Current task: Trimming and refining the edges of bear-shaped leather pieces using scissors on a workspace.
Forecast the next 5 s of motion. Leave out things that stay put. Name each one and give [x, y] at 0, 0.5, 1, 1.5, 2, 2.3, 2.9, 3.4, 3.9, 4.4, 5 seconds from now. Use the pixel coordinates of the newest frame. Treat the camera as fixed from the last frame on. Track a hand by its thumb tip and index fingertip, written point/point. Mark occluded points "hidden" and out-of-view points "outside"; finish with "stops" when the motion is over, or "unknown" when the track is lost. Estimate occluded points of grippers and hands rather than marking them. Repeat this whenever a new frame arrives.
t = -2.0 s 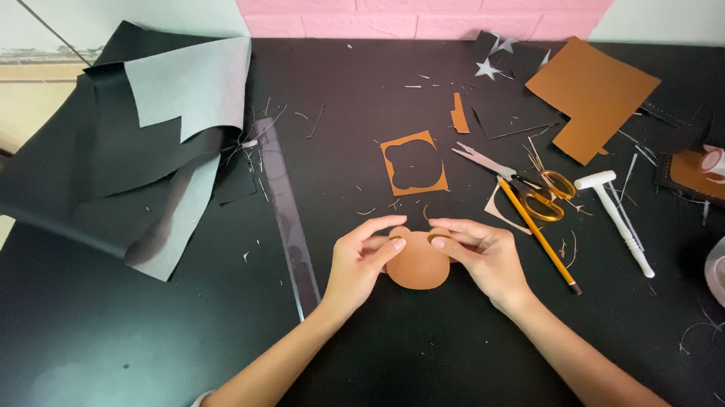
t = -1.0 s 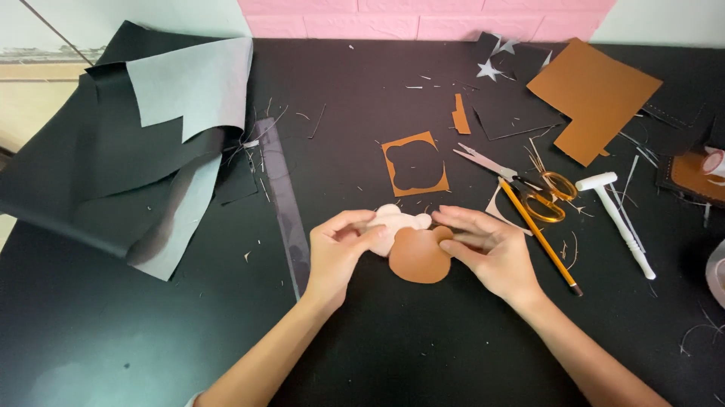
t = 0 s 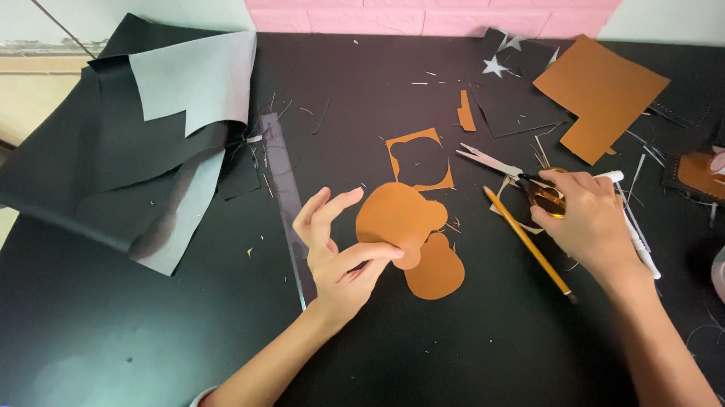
brown leather bear-shaped piece: [399, 222] [411, 250] [413, 254] [441, 242] [442, 253] [445, 258] [451, 262] [458, 270] [460, 270] [472, 273] [460, 266]
amber-handled scissors: [523, 181] [532, 179] [507, 183] [507, 229] [501, 271] [505, 274] [507, 277] [488, 244] [483, 240] [474, 229] [472, 228]
yellow pencil: [529, 243] [496, 266] [496, 266] [496, 266] hidden hidden hidden hidden hidden hidden hidden
left hand: [391, 230]/[398, 253] [401, 244]/[386, 225] [403, 235]/[385, 222] [434, 216]/[423, 202] [442, 218]/[439, 215] [447, 223]/[444, 222] [452, 230]/[450, 222] [456, 234]/[455, 231] [456, 233]/[452, 234] [456, 236]/[445, 246] [453, 231]/[450, 231]
right hand: [537, 209]/[543, 173] [541, 202]/[553, 176] [522, 228]/[496, 175] [491, 277]/[470, 251] [482, 299]/[486, 291] [480, 299]/[481, 295] [482, 297]/[485, 293] [484, 303]/[448, 268] [474, 292]/[470, 292] [480, 303]/[481, 251] [466, 298]/[470, 289]

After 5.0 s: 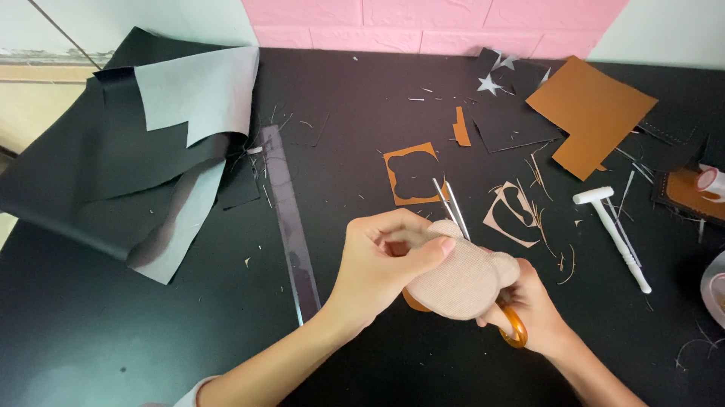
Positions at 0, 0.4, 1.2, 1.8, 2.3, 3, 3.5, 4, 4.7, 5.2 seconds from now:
brown leather bear-shaped piece: [455, 276] [437, 269] [435, 271] [442, 275] [434, 274] [428, 269] [427, 270] [428, 271] [400, 224] [406, 228]
amber-handled scissors: [468, 240] [490, 278] [490, 277] [483, 265] [485, 273] [485, 274] [484, 276] [485, 276] [506, 242] [512, 209]
left hand: [449, 242]/[446, 242] [447, 238]/[447, 235] [446, 240]/[443, 240] [450, 244]/[444, 247] [448, 241]/[440, 245] [444, 238]/[438, 240] [444, 241]/[440, 241] [446, 241]/[441, 242] [430, 245]/[429, 271] [432, 249]/[429, 256]
right hand: [461, 309]/[466, 300] [472, 305]/[451, 290] [471, 307]/[465, 294] [466, 299]/[475, 299] [462, 296]/[475, 297] [470, 302]/[468, 291] [471, 304]/[468, 292] [467, 300]/[468, 291] [497, 260]/[473, 265] [493, 237]/[506, 201]

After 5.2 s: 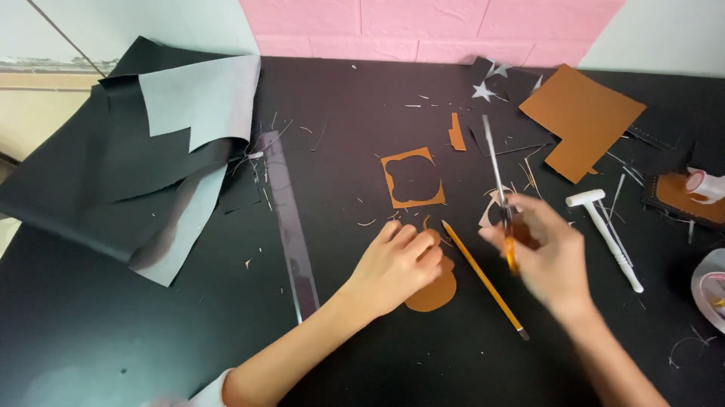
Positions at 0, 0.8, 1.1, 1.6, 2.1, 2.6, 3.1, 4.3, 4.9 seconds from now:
brown leather bear-shaped piece: [401, 227] [408, 232] [371, 209] [367, 208] [414, 237] [355, 196] [384, 224] [371, 247] [379, 257]
brown leather bear-shaped piece: [433, 289] [433, 289] [423, 276] [447, 237] [449, 233] [408, 263] [384, 265] [434, 288] [436, 282]
amber-handled scissors: [504, 210] [525, 202] stops
left hand: [428, 250]/[425, 257] [375, 233]/[384, 230] [356, 223]/[354, 220] [356, 225]/[355, 218] [403, 251]/[402, 241] [338, 211]/[338, 204] [368, 243]/[377, 236] [415, 339]/[419, 310] [405, 318]/[399, 288]
right hand: [486, 238]/[499, 203] [534, 216]/[538, 201] [412, 312]/[430, 277] [479, 250]/[479, 226] [463, 272]/[471, 263] [420, 320]/[414, 295] [400, 340]/[390, 300] [453, 330]/[451, 310] [446, 332]/[443, 308]

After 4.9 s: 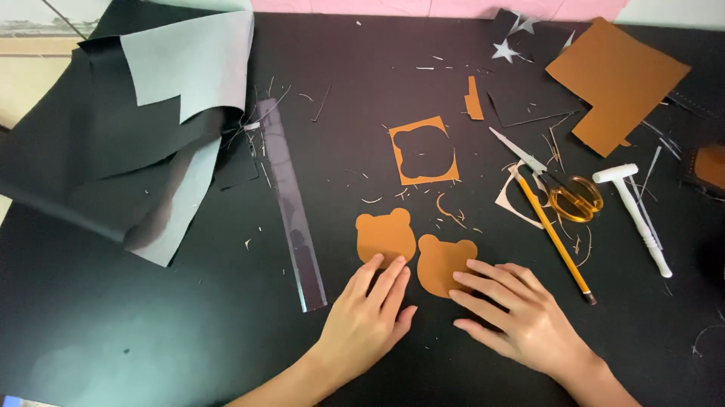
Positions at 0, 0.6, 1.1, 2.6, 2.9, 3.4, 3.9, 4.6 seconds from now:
brown leather bear-shaped piece: [385, 239] [393, 243] [392, 243] [398, 254] stops
left hand: [412, 304]/[406, 273] [410, 302]/[416, 281] [424, 317]/[434, 295] [414, 307]/[420, 284] [415, 306]/[421, 288] [413, 306]/[417, 282] [411, 303]/[414, 284] [403, 302]/[402, 287]
right hand: [455, 319]/[453, 295] [459, 317]/[458, 297] [586, 232]/[591, 217] [464, 312]/[463, 289] [488, 292]/[487, 269] [470, 303]/[469, 290] [480, 299]/[473, 283] [494, 289]/[484, 285]

